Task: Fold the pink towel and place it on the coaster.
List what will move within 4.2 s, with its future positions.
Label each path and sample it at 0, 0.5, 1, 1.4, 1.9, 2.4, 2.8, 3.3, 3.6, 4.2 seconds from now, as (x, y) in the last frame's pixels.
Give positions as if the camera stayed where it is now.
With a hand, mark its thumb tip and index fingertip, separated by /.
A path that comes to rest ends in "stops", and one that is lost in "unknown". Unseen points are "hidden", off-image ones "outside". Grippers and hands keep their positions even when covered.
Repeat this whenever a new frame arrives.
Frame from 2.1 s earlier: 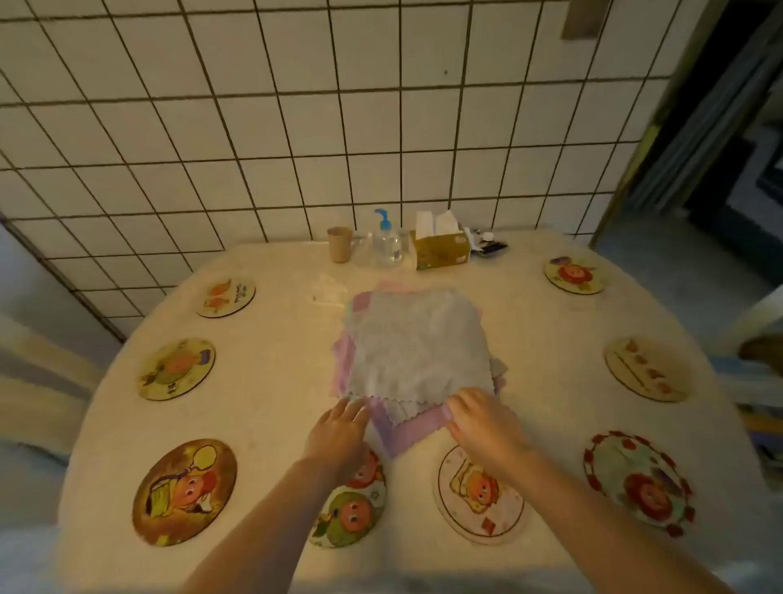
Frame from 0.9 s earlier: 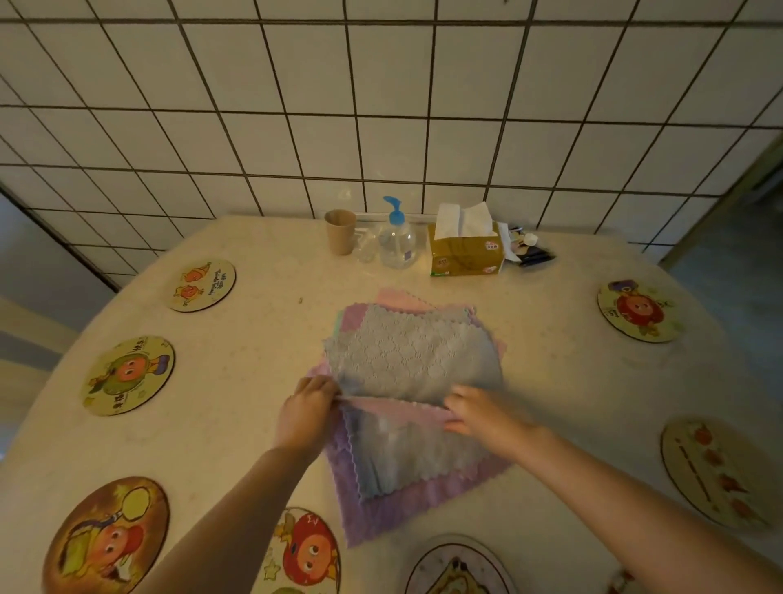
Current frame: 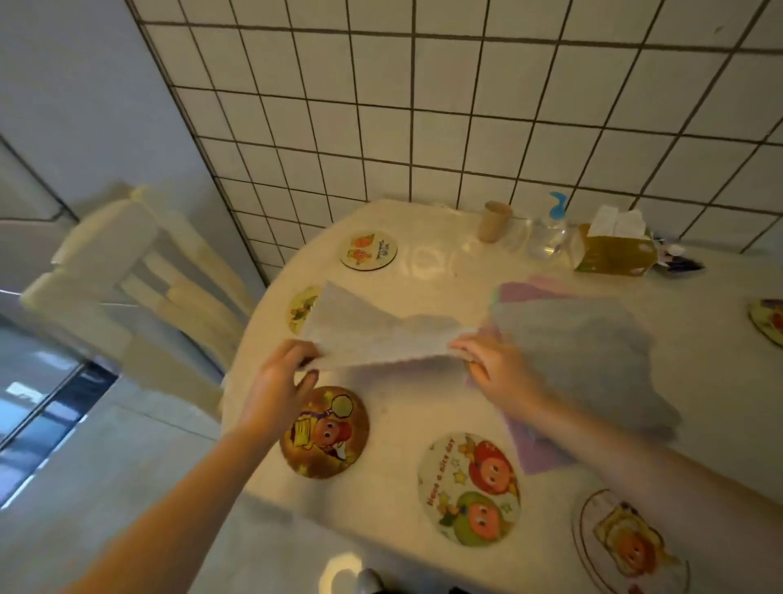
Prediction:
pink towel with gray reverse side: (382, 334) (370, 434) (378, 392) (381, 383) (381, 383) (380, 383) (377, 383) (376, 392) (380, 393) (388, 380)
left hand: (313, 373)/(318, 352) (300, 492)/(309, 492) (310, 377)/(309, 384) (314, 363)/(314, 370) (324, 367)/(311, 368) (324, 379)/(306, 372) (325, 413)/(303, 401) (314, 422)/(301, 415) (318, 375)/(307, 379) (374, 400)/(370, 378)
right hand: (467, 358)/(450, 344) (462, 499)/(446, 491) (458, 376)/(458, 377) (459, 371)/(459, 377) (445, 370)/(453, 369) (447, 377)/(458, 368) (444, 414)/(453, 423) (446, 405)/(449, 406) (452, 371)/(453, 372) (451, 378)/(454, 352)

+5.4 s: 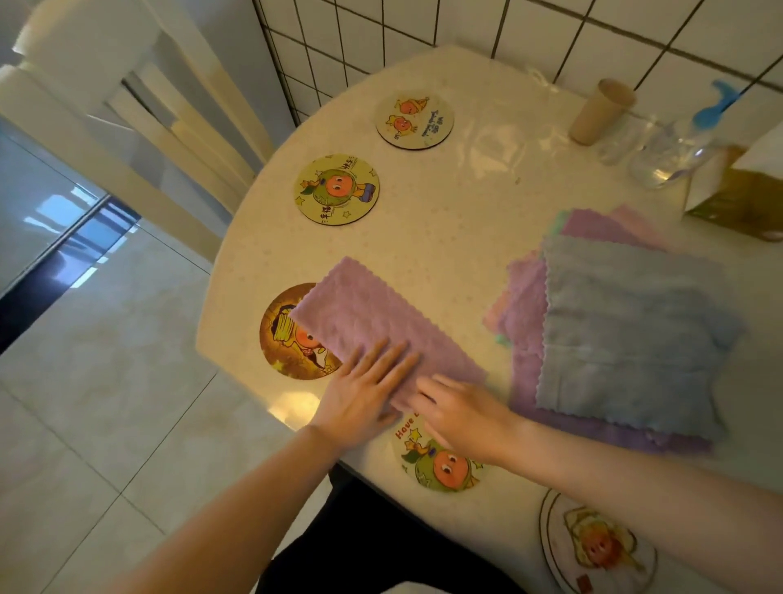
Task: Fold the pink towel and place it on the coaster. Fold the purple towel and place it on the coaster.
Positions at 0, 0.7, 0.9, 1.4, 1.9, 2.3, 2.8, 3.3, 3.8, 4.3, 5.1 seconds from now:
pink towel with gray reverse side: (379, 331) (371, 354) (353, 333) (348, 327) (348, 329) (354, 329) (337, 290) (379, 154) (415, 113) stops
left hand: (409, 410)/(413, 357) (365, 392)/(376, 391) (337, 346)/(341, 375) (315, 330)/(324, 322) (311, 333)/(296, 337) (333, 325)/(324, 331) (321, 269)/(337, 264) (340, 146)/(347, 161) (389, 88)/(386, 90) (385, 95)/(380, 91) (482, 240)/(496, 227)
right hand: (428, 423)/(405, 404) (437, 384)/(407, 369) (394, 338)/(395, 338) (377, 300)/(384, 309) (385, 301)/(394, 292) (377, 303)/(402, 292) (351, 270)/(357, 261) (411, 133)/(412, 136) (449, 113)/(456, 113) (448, 127)/(449, 115) (541, 300)/(545, 299)

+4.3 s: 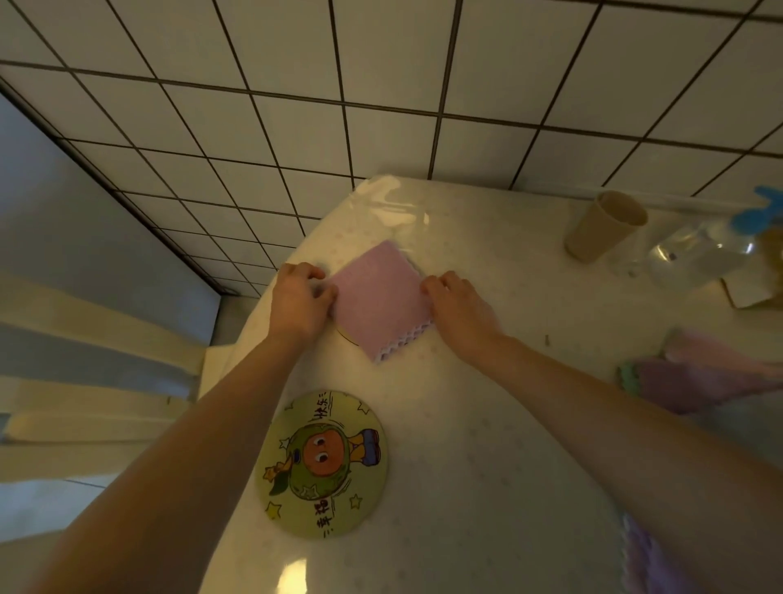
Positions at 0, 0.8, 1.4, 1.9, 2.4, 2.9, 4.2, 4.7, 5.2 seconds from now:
purple towel with gray reverse side: (744, 429) (744, 429) (744, 429) (716, 462) (724, 411) (478, 422) (441, 547) (438, 546) (438, 539)
left hand: (332, 285)/(321, 276) (598, 512)/(600, 474) outside/(747, 593) outside/(755, 554) outside/(766, 463) outside outside (334, 553)/(333, 570) (335, 554)/(317, 550)
right hand: (435, 304)/(428, 284) outside/(741, 587) outside outside outside outside outside (580, 556)/(588, 569) (570, 544)/(571, 536)

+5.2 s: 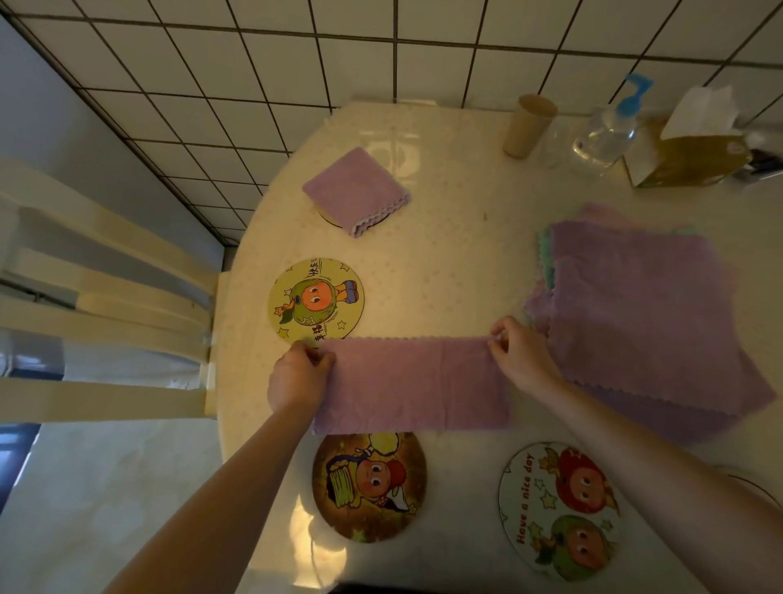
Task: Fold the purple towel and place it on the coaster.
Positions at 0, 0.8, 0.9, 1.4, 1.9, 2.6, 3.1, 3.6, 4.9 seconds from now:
purple towel with gray reverse side: (412, 385) (411, 380) (409, 376) (406, 382) (408, 385) (447, 456) (430, 439) (411, 423) (411, 422)
left hand: (328, 352)/(316, 355) (391, 401)/(388, 368) (410, 448)/(415, 405) (339, 458)/(344, 418) (398, 466)/(396, 412) (462, 525)/(459, 481) (451, 501)/(448, 494) (382, 444)/(393, 449) (398, 470)/(379, 456)
right hand: (492, 340)/(494, 337) (484, 378)/(474, 355) (467, 421)/(450, 397) (495, 456)/(459, 421) (501, 445)/(466, 420) (543, 450)/(480, 447) (510, 455)/(467, 446) (437, 396)/(453, 405) (419, 368)/(377, 359)

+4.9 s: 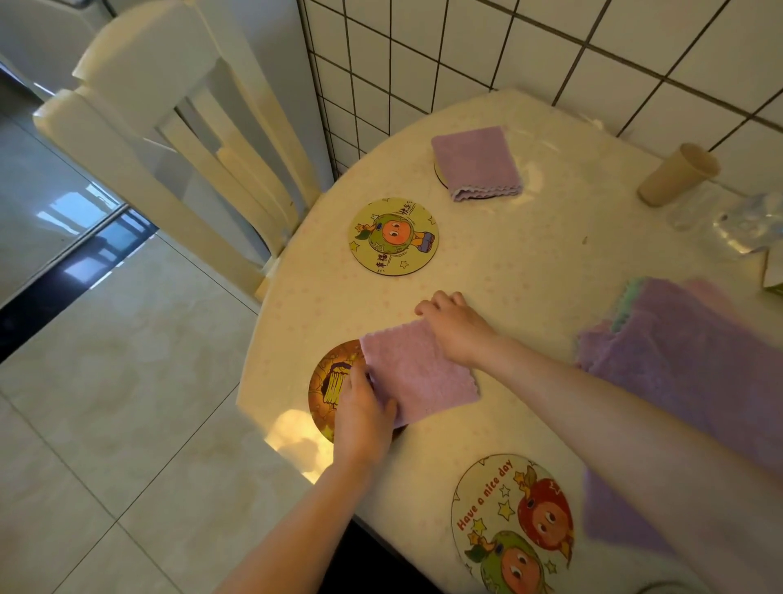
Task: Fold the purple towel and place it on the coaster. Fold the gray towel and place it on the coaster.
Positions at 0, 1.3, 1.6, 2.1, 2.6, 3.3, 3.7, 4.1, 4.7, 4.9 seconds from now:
purple towel with gray reverse side: (420, 370) (393, 235) (395, 235) (401, 236) (393, 235) stops
gray towel with purple reverse side: (697, 386) (697, 386) (697, 386) (697, 386) (697, 386) (697, 386) (685, 385) (687, 382) (704, 280) (545, 323)
left hand: (388, 399)/(380, 378) (359, 207)/(355, 199) (371, 202)/(369, 197) (375, 226)/(378, 215) (467, 313)/(485, 271) (638, 468)/(652, 439) (658, 457)/(656, 421) (624, 375)/(621, 367) (682, 253)/(710, 238) (468, 341)/(494, 325)
right hand: (451, 332)/(419, 306) (430, 253)/(428, 249) (430, 258)/(433, 260) (430, 262)/(437, 265) (546, 373)/(543, 364) (689, 549)/(711, 529) (734, 499)/(762, 504) (775, 473)/outside outside (685, 474)/(673, 456)

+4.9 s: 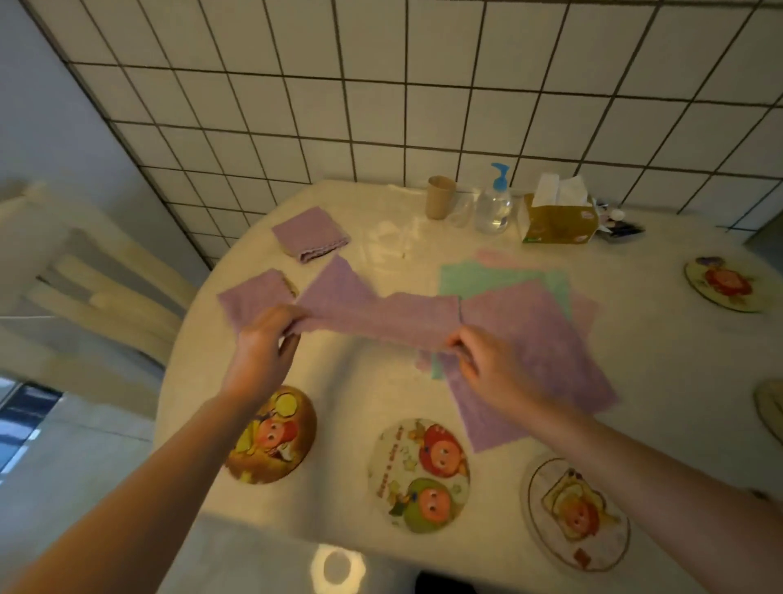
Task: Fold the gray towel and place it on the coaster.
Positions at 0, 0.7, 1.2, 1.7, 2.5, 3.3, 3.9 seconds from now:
gray towel with purple reverse side: (373, 312) (343, 436) (352, 424) (351, 425) (350, 425) (346, 398) (347, 394)
left hand: (297, 334)/(308, 316) (231, 508)/(242, 496) (265, 389)/(264, 398) (275, 381)/(267, 394) (282, 374)/(276, 381) (327, 444)/(330, 411) (275, 444)/(262, 406)
right hand: (458, 354)/(448, 347) (405, 514)/(408, 513) (424, 398)/(426, 395) (421, 384)/(426, 390) (410, 379)/(412, 379) (383, 438)/(371, 427) (402, 452)/(366, 424)

